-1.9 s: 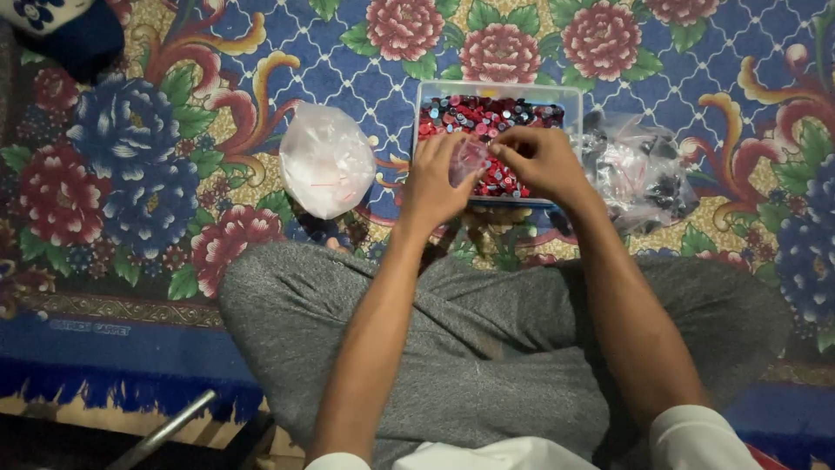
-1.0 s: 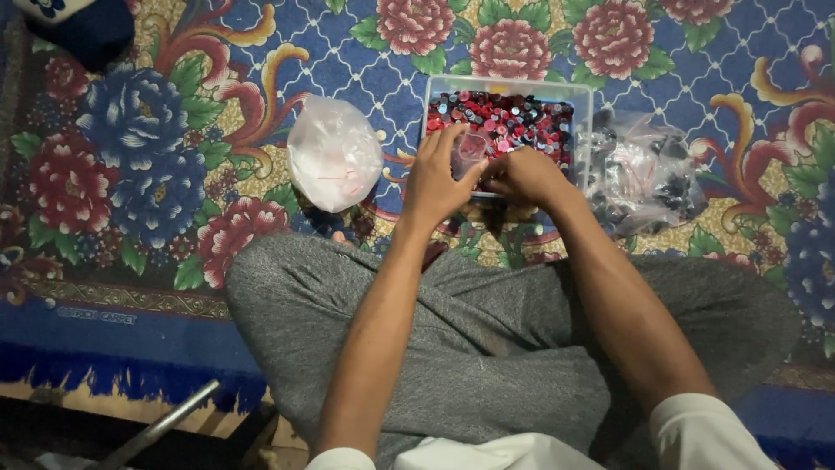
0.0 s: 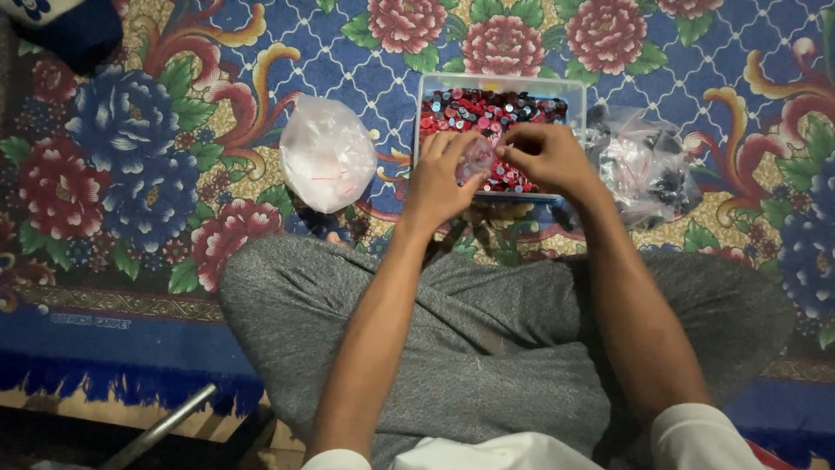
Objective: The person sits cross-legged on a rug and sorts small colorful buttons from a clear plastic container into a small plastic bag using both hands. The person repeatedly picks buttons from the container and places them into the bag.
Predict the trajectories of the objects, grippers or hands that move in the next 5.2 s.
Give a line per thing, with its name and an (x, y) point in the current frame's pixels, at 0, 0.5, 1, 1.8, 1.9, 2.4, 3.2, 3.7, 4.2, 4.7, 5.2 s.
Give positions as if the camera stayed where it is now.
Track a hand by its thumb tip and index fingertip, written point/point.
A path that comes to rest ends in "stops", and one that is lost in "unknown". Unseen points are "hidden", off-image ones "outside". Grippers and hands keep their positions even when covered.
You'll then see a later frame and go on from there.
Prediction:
small clear plastic bag: (475, 158) (472, 156) (470, 156) (471, 156) (471, 156) (473, 154) (476, 152) (488, 155) (486, 155) (484, 150) (494, 145)
left hand: (481, 179)/(479, 136) (482, 176)/(475, 134) (480, 177)/(474, 134) (480, 177)/(474, 134) (480, 178)/(474, 134) (485, 176)/(477, 131) (488, 175)/(478, 130) (493, 182)/(489, 139) (496, 178)/(488, 134) (496, 171)/(483, 130) (505, 166)/(492, 123)
right hand: (502, 157)/(497, 154) (505, 188)/(500, 179) (513, 173)/(510, 169) (525, 160)/(527, 157) (526, 171)/(530, 168) (531, 133)/(531, 116) (528, 125)/(527, 121) (503, 153)/(505, 146) (525, 132)/(524, 127) (524, 129)/(521, 112) (523, 126)/(525, 122)

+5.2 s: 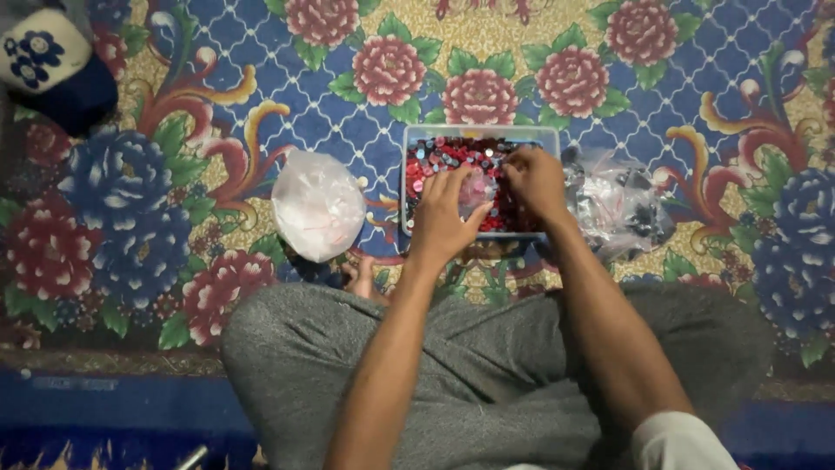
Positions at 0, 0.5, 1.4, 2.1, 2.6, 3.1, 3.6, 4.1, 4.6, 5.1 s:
small clear plastic bag: (476, 191) (477, 197) (468, 191) (465, 192) (464, 193) (466, 197) (477, 201) (466, 197) stops
left hand: (488, 209)/(473, 170) (484, 217)/(476, 177) (481, 210)/(466, 173) (479, 209)/(466, 173) (477, 213)/(464, 175) (479, 215)/(466, 179) (479, 224)/(476, 184) (478, 213)/(467, 178) (474, 215)/(462, 178) (472, 216)/(460, 180)
right hand: (503, 168)/(504, 164) (494, 193)/(489, 186) (502, 184)/(488, 163) (506, 196)/(498, 183) (497, 198)/(497, 184) (498, 199)/(498, 193) (489, 200)/(487, 193) (522, 201)/(516, 188) (508, 187)/(498, 169) (514, 198)/(511, 194)

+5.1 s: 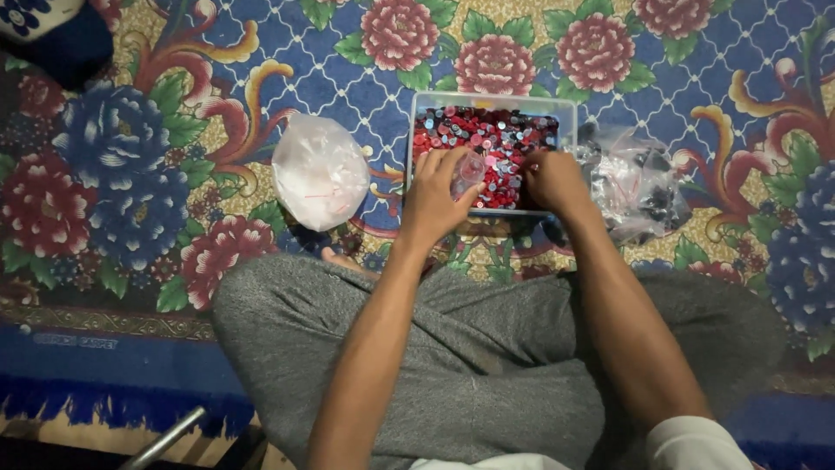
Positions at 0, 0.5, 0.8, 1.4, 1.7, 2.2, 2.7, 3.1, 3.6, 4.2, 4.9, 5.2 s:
small clear plastic bag: (468, 171) (467, 171) (467, 171) (466, 171) (468, 173) (477, 178) (474, 174) (473, 174) (478, 178) (475, 159) (474, 154) (471, 152)
left hand: (480, 191)/(470, 151) (479, 191)/(469, 151) (479, 190)/(468, 152) (478, 192)/(466, 154) (479, 194)/(469, 155) (482, 201)/(477, 161) (484, 194)/(476, 154) (484, 194)/(476, 155) (481, 198)/(478, 161) (489, 183)/(477, 144) (492, 176)/(472, 142) (488, 174)/(468, 137)
right hand: (524, 175)/(521, 171) (520, 171)/(515, 156) (512, 171)/(509, 163) (512, 169)/(508, 163) (514, 172)/(510, 159) (501, 168)/(495, 162) (518, 159)/(511, 140) (518, 159)/(515, 153) (506, 181)/(502, 171) (513, 148)/(514, 146) (521, 167)/(514, 155) (519, 168)/(515, 162)

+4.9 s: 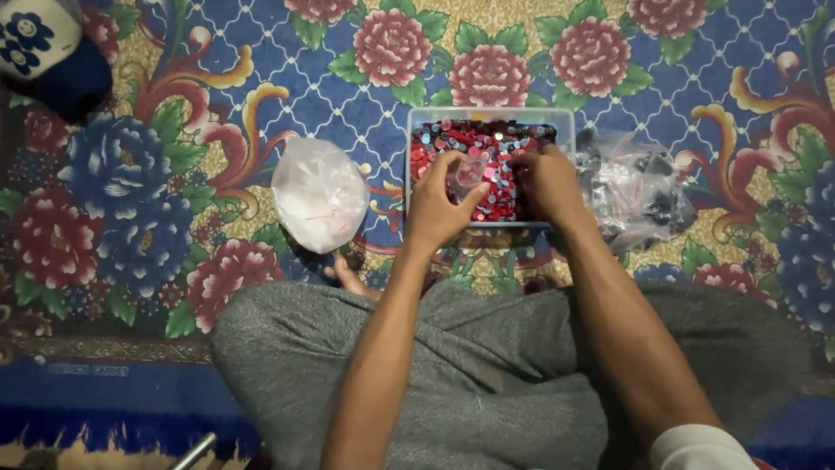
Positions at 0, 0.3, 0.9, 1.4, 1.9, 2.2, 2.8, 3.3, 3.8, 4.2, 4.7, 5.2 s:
small clear plastic bag: (470, 172) (467, 171) (475, 187) (472, 187) (473, 186) (475, 186) (476, 194) (474, 194) (475, 195) (472, 196) (472, 195) (482, 197)
left hand: (489, 193)/(467, 160) (485, 191)/(463, 156) (482, 210)/(479, 171) (482, 207)/(474, 169) (484, 208)/(475, 168) (481, 208)/(474, 169) (483, 216)/(480, 177) (483, 215)/(478, 176) (484, 217)/(479, 177) (483, 216)/(477, 178) (483, 217)/(476, 179) (484, 221)/(482, 180)
right hand: (520, 177)/(512, 166) (518, 178)/(513, 172) (494, 197)/(489, 191) (520, 173)/(512, 159) (511, 174)/(509, 168) (503, 180)/(499, 171) (510, 183)/(507, 177) (545, 212)/(550, 208) (550, 195)/(553, 192) (536, 200)/(534, 194) (528, 193)/(528, 187) (494, 198)/(489, 196)

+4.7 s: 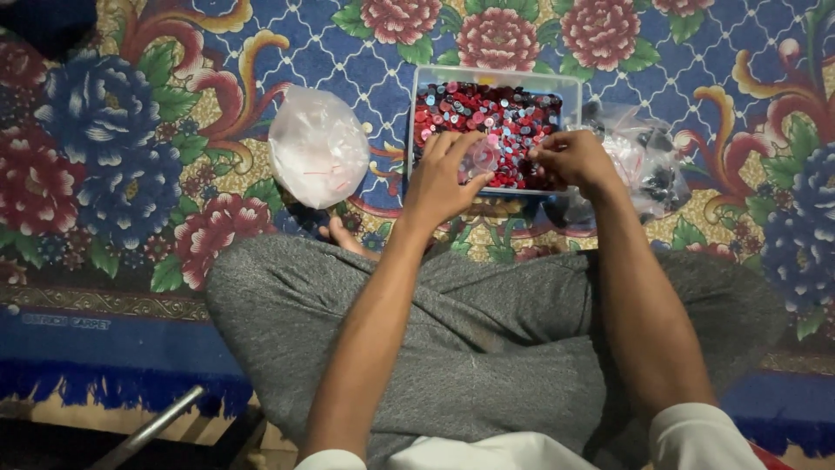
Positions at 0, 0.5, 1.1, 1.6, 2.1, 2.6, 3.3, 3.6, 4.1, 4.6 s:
small clear plastic bag: (479, 157) (489, 158) (608, 117) (627, 124) hidden hidden hidden hidden hidden hidden
small clear plastic bag: hidden hidden hidden hidden hidden (286, 132) (486, 143) (492, 143) (498, 143) (481, 154)
left hand: (488, 180)/(484, 139) (488, 185)/(490, 141) (474, 152)/(463, 114) (330, 154)/(337, 128) (343, 164)/(337, 150) (293, 130)/(276, 107) (460, 147)/(455, 139) (475, 155)/(465, 140) (497, 160)/(490, 158) (487, 169)/(482, 168)
right hand: (533, 160)/(533, 155) (503, 158)/(497, 156) (633, 118)/(629, 83) (653, 117)/(650, 101) (559, 150)/(554, 127) (540, 161)/(531, 143) (509, 154)/(509, 149) (515, 144)/(512, 139) (487, 170)/(493, 160) (480, 174)/(489, 166)

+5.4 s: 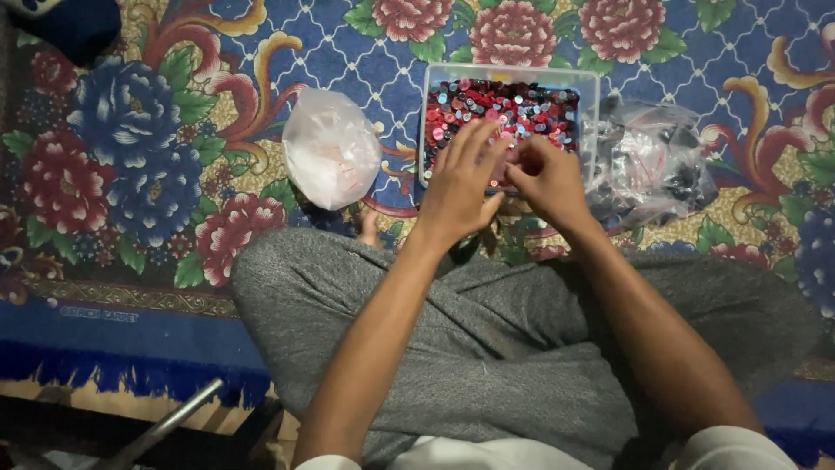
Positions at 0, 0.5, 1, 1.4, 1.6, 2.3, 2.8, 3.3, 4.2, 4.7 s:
small clear plastic bag: (504, 162) (511, 183) (511, 185) (457, 136) (443, 131) (449, 141) (470, 156) stops
left hand: (498, 192)/(509, 137) (511, 199)/(526, 161) (509, 196)/(525, 164) (487, 150)/(467, 110) (470, 134)/(447, 105) (477, 142)/(458, 114) (482, 175)/(478, 138) (483, 169)/(474, 132) (494, 177)/(485, 136) (485, 178)/(485, 139)
right hand: (499, 171)/(505, 162) (510, 188)/(504, 180) (510, 183)/(508, 181) (505, 145)/(500, 139) (481, 163)/(473, 150) (485, 159)/(484, 150) (515, 144)/(512, 144) (496, 159)/(495, 149) (506, 162)/(504, 152) (494, 154)/(493, 146)

